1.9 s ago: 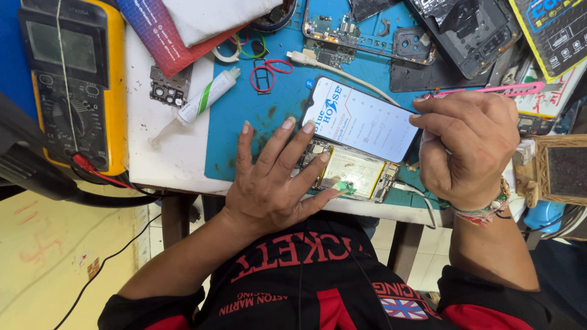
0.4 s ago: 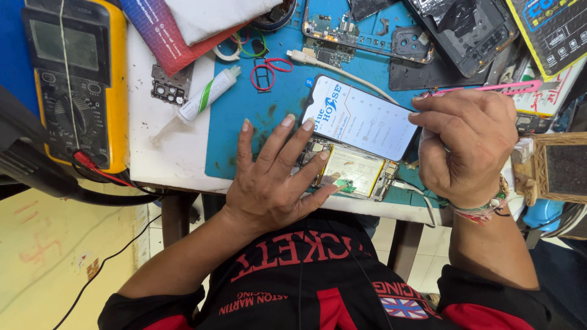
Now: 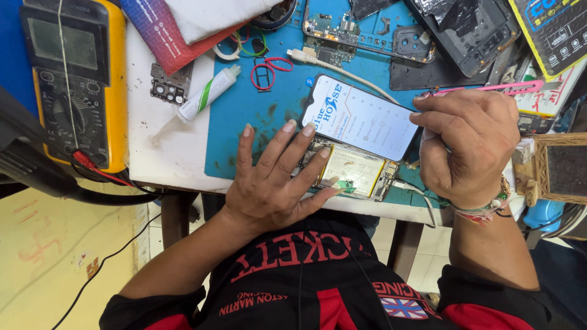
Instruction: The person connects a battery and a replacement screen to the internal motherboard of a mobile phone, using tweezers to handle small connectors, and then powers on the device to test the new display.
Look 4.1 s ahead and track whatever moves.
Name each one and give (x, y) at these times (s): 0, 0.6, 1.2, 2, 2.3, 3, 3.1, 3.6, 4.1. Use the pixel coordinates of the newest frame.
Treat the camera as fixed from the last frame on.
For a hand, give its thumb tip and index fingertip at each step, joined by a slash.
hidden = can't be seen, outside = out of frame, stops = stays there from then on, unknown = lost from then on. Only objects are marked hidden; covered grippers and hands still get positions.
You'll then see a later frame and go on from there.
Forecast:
left hand: (333, 189)/(323, 150) (336, 192)/(320, 150) (334, 193)/(313, 150) (332, 190)/(315, 152) (332, 193)/(309, 155) stops
right hand: (435, 127)/(419, 118) (393, 152)/(383, 134) (364, 163)/(354, 136) (369, 159)/(360, 141) (392, 146)/(386, 130) (424, 138)/(415, 127) (424, 138)/(415, 128) (426, 137)/(413, 127) (426, 134)/(414, 126)

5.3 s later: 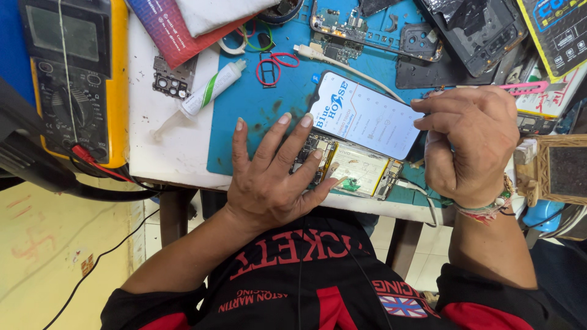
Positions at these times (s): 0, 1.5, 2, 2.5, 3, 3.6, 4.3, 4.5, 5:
opened phone body with battery and motherboard: (354, 168) (354, 168) (354, 168) (354, 168) (354, 168) (350, 167) (329, 172) (323, 168) (320, 156)
lit replacement phone screen: (366, 116) (366, 116) (366, 116) (366, 116) (366, 116) (370, 115) (369, 141) (366, 140) (361, 128)
white charging cable: (427, 194) (427, 194) (427, 194) (427, 194) (427, 194) (427, 194) (367, 221) (360, 225) (358, 222)
left hand: (336, 178)/(314, 155) (335, 178)/(315, 152) (334, 176)/(315, 153) (335, 177)/(315, 152) (333, 180)/(317, 151) (333, 186)/(316, 157) (330, 192)/(316, 147) (327, 186)/(314, 142) (330, 180)/(310, 128)
right hand: (439, 130)/(426, 127) (440, 126)/(427, 126) (442, 124)/(428, 125) (447, 122)/(431, 124) (462, 174)/(454, 167) (370, 229)/(380, 216) (347, 263)/(345, 234) (356, 301)/(338, 250) (401, 199)/(413, 188)

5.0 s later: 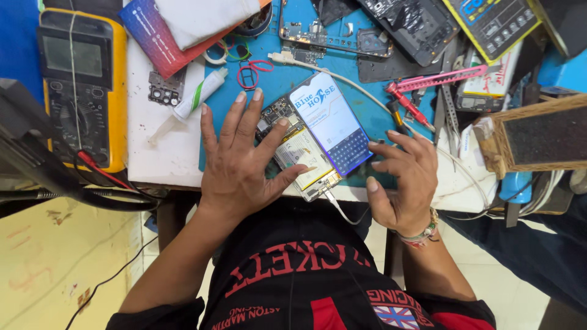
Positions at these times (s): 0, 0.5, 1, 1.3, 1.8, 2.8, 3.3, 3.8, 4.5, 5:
right hand: (371, 176)/(380, 165) (362, 178)/(371, 174) (348, 197)/(352, 186) (357, 184)/(365, 177) (357, 181)/(365, 173) (353, 186)/(366, 178) (355, 181)/(368, 172) (351, 183)/(363, 175) (351, 189)/(363, 183) (364, 175)/(373, 178)

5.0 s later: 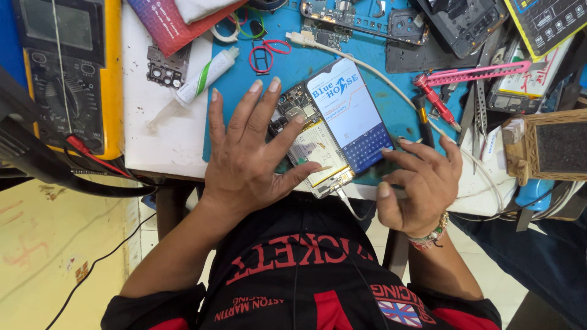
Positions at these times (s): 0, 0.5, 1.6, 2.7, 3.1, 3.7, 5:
right hand: (382, 178)/(391, 180) (378, 177)/(389, 180) (374, 179)/(387, 178) (373, 186)/(387, 190) (362, 195)/(377, 190) (366, 192)/(381, 190) (385, 179)/(396, 182)

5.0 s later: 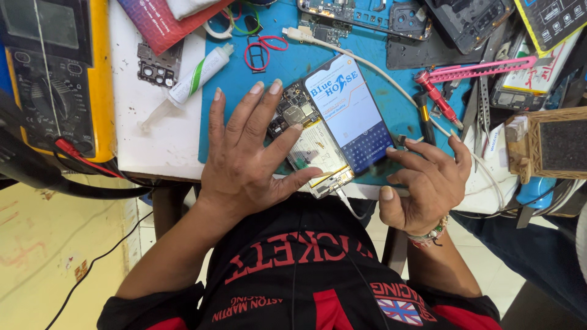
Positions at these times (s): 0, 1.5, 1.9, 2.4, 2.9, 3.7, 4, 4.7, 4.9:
right hand: (385, 179)/(396, 181) (384, 138)/(383, 123) (379, 157)/(383, 143) (374, 161)/(385, 141) (395, 159)/(404, 151) unknown

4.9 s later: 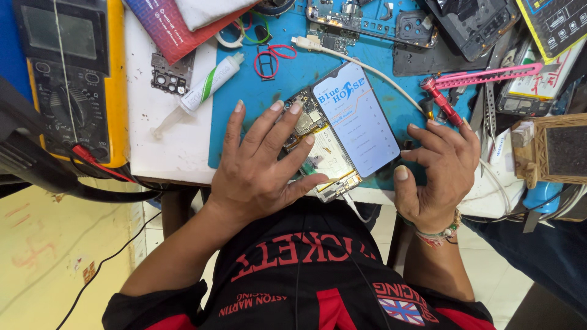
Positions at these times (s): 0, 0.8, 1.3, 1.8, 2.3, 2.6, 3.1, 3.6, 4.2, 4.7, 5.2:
opened phone body with battery and motherboard: (320, 148) (320, 148) (320, 148) (320, 148) (320, 148) (320, 148) (325, 155) (353, 167) (361, 167) stops
lit replacement phone screen: (356, 119) (356, 119) (356, 119) (356, 119) (356, 119) (356, 119) (364, 125) (381, 124) stops
left hand: (327, 178)/(307, 139) (331, 177)/(313, 125) (332, 178)/(320, 118) (331, 178)/(319, 118) (332, 175)/(318, 120) (329, 179)/(313, 113) (324, 177)/(292, 118) (331, 198)/(310, 144) (340, 190)/(326, 135) (341, 192)/(329, 143) (342, 194)/(330, 149)
right hand: (398, 162)/(408, 154) (398, 162)/(407, 154) (397, 162)/(407, 155) (397, 162)/(408, 155) (396, 163)/(408, 157) (381, 179)/(393, 175) (337, 212)/(338, 208) (374, 212)/(377, 210) (419, 188)/(427, 189) (425, 172)/(435, 169) (424, 168)/(434, 167)

